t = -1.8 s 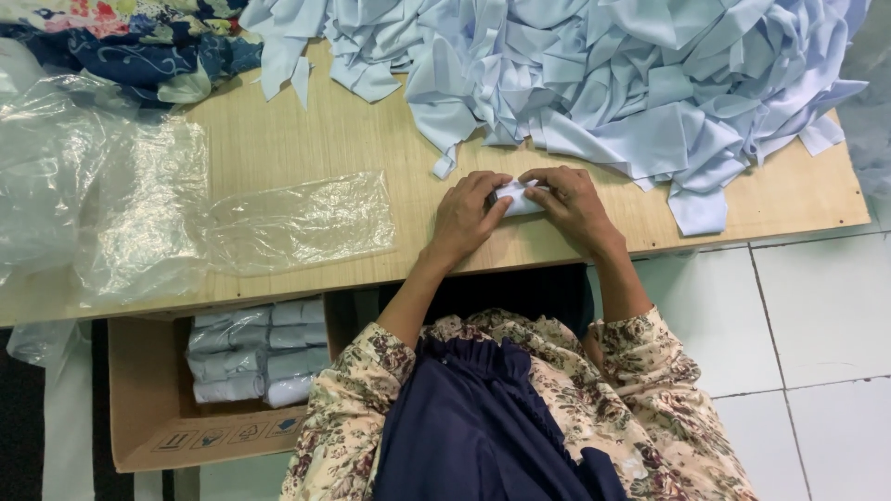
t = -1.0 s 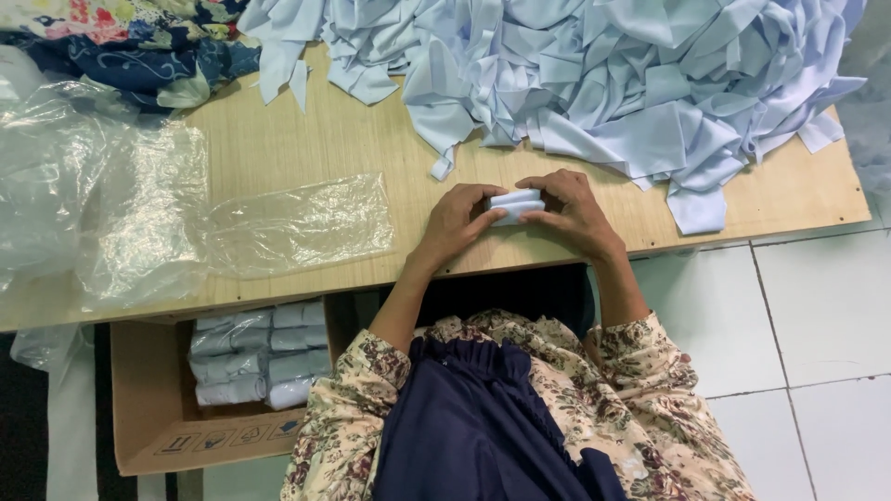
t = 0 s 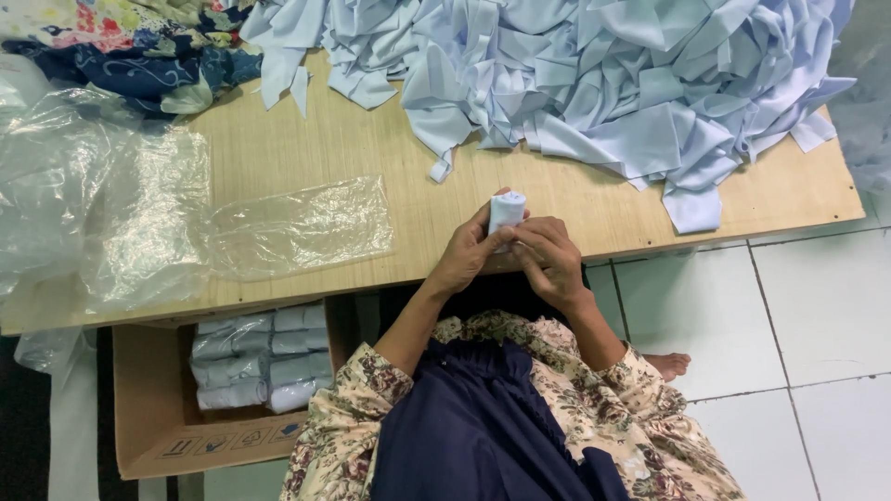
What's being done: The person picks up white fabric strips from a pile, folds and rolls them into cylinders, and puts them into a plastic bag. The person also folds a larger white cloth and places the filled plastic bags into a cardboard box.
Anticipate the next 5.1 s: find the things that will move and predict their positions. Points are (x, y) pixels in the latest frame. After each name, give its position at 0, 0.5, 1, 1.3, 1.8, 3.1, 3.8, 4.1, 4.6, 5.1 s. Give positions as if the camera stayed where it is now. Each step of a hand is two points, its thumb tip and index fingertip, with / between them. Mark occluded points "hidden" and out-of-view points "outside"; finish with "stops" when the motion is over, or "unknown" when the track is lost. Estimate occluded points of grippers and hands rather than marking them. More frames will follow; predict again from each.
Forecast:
rolled pale blue-white cloth: (505, 218) (521, 247) (527, 253) (516, 256) (456, 272) (450, 248) (417, 229) (375, 235) (294, 267) (267, 264)
narrow clear plastic bag: (301, 227) (301, 227) (301, 227) (301, 227) (301, 227) (377, 249) (385, 245) (379, 247) (357, 253) (343, 251)
left hand: (511, 229)/(508, 189) (523, 248)/(532, 207) (524, 250)/(533, 212) (516, 258)/(518, 205) (467, 258)/(471, 219) (454, 243)/(449, 239) (463, 231)/(459, 225) (459, 227)/(455, 219) (448, 224)/(442, 220) (416, 226)/(408, 208)
right hand: (511, 241)/(507, 228) (532, 236)/(535, 222) (529, 234)/(530, 231) (524, 235)/(524, 236) (486, 250)/(480, 235) (496, 218)/(502, 203) (465, 201)/(475, 199) (458, 201)/(444, 207) (407, 193)/(408, 260) (411, 186)/(373, 217)

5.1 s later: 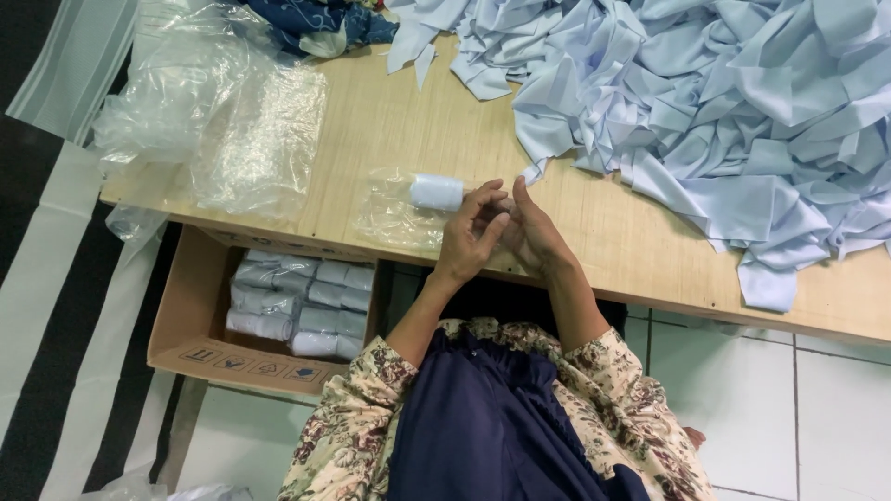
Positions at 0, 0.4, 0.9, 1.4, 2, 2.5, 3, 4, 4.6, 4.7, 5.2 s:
rolled pale blue-white cloth: (437, 192) (426, 189) (390, 175) (371, 176) (339, 165) stops
narrow clear plastic bag: (440, 217) (435, 209) (423, 204) (417, 202) (428, 203) (389, 182) (393, 185) (386, 181) stops
left hand: (509, 216)/(506, 198) (455, 200)/(436, 168) (454, 206)/(440, 166) (454, 206)/(420, 158) (468, 218)/(444, 176) (435, 191)/(406, 159) (453, 190)/(434, 163) (562, 122)/(564, 109) (555, 114)/(561, 102) (555, 115)/(561, 105) (564, 135)/(571, 126)
right hand: (522, 177)/(467, 198) (517, 172)/(467, 184) (475, 152)/(424, 166) (460, 158)/(430, 161) (497, 217)/(499, 172) (596, 153)/(605, 120) (621, 131)/(601, 118) (738, 30)/(748, 12) (673, 9)/outside (660, 49)/(665, 36) (668, 31)/(674, 21)

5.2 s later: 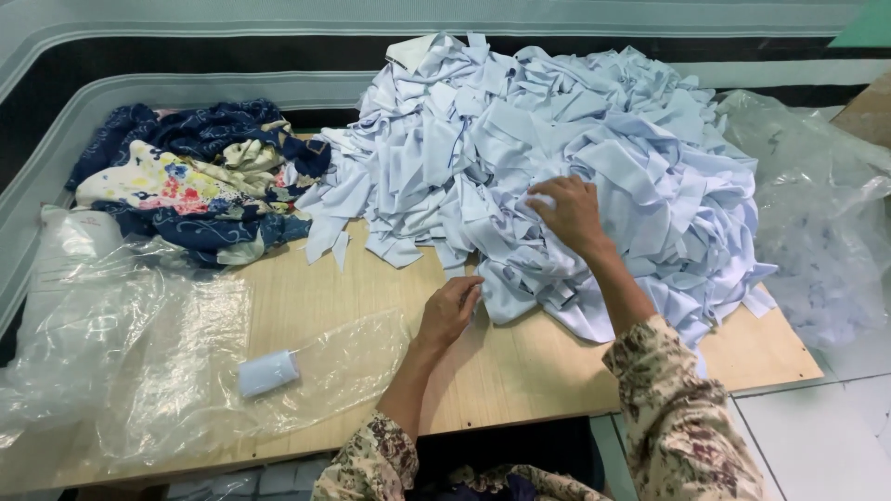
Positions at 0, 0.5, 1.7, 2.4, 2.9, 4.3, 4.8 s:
long pale blue-white cloth: hidden (521, 152) (517, 360) (471, 378) (468, 382) (519, 388) (539, 385)
left hand: (478, 290)/(481, 280) (469, 285)/(473, 274) (485, 311)/(479, 292) (403, 391)/(373, 360) (391, 405)/(386, 384) (456, 386)/(444, 364) (480, 407)/(456, 376)
right hand: (528, 201)/(530, 194) (533, 146)/(528, 143) (578, 403)/(567, 421) (570, 386)/(571, 378) (541, 371)/(549, 363) (611, 376)/(618, 370) (643, 382)/(661, 356)

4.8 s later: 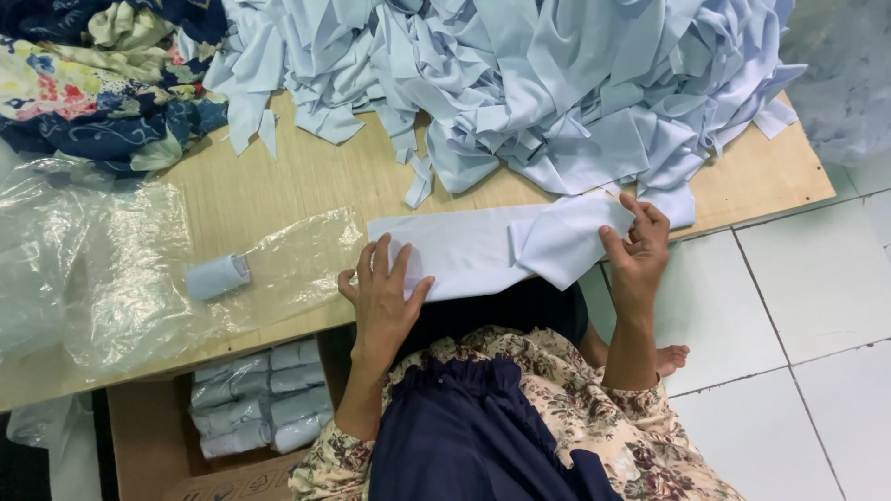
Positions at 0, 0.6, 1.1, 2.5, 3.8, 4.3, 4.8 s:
long pale blue-white cloth: (494, 248) (482, 251) (489, 254) (471, 276) (487, 246) (488, 247) (450, 252)
left hand: (433, 277)/(406, 250) (423, 257)/(422, 248) (483, 262)/(477, 251) (434, 271)/(427, 264) (373, 191)/(373, 181) (406, 242)/(410, 236) (434, 260)/(437, 254)
right hand: (609, 230)/(632, 198) (511, 245)/(493, 234) (550, 247)/(554, 217) (504, 249)/(500, 241) (575, 199)/(576, 179) (583, 221)/(589, 174) (473, 258)/(461, 220)

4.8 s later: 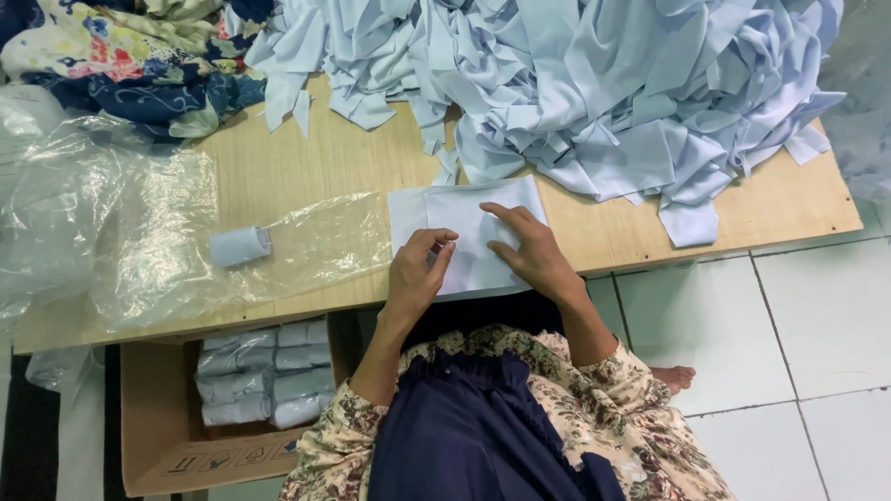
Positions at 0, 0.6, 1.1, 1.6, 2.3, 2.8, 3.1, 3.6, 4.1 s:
long pale blue-white cloth: (469, 238) (466, 237) (469, 236) (475, 245) (478, 239) (480, 241) (480, 243) (483, 245) (486, 255)
left hand: (453, 245)/(457, 238) (480, 265)/(480, 253) (464, 306)/(462, 276) (432, 305)/(438, 293) (420, 279)/(420, 274) (414, 270)/(416, 258) (426, 228)/(426, 212) (427, 228)/(426, 222) (426, 251)/(433, 233)
right hand: (491, 247)/(484, 207) (519, 223)/(511, 208) (528, 287)/(525, 264) (549, 278)/(540, 271) (554, 241)/(555, 237) (555, 240)/(554, 236) (547, 234)/(540, 223) (539, 217)/(532, 191) (550, 220)/(543, 209)

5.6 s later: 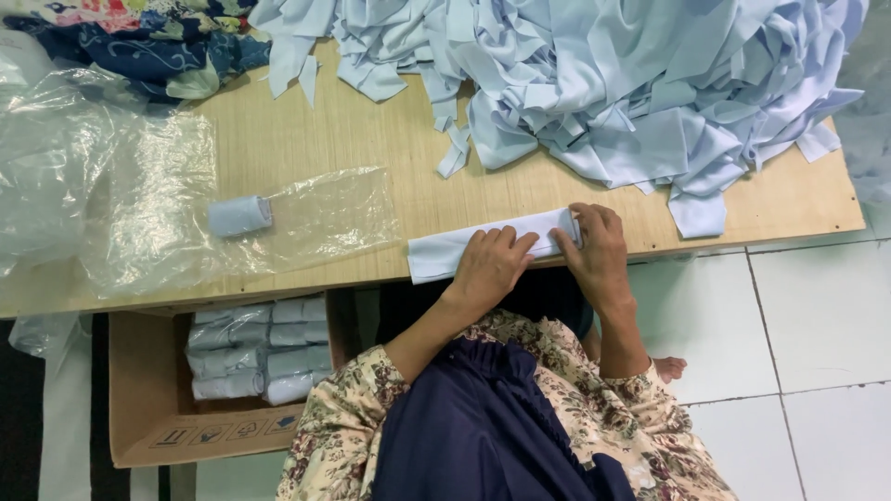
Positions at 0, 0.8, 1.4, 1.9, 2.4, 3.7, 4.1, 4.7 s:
long pale blue-white cloth: (494, 244) (488, 244) (480, 244) (480, 245) (502, 239) (499, 238) (500, 224) (489, 226)
left hand: (532, 256)/(534, 236) (527, 269)/(531, 242) (520, 256)/(519, 229) (507, 248)/(517, 229) (504, 220)/(504, 214) (497, 227)/(500, 203) (486, 223)/(485, 194) (481, 230)/(474, 199)
right hand: (556, 229)/(574, 211) (542, 237)/(556, 190) (532, 252)/(537, 205) (516, 251)/(538, 226) (528, 238)/(528, 217) (502, 244)/(521, 227) (511, 218)/(522, 200) (506, 219)/(502, 205)

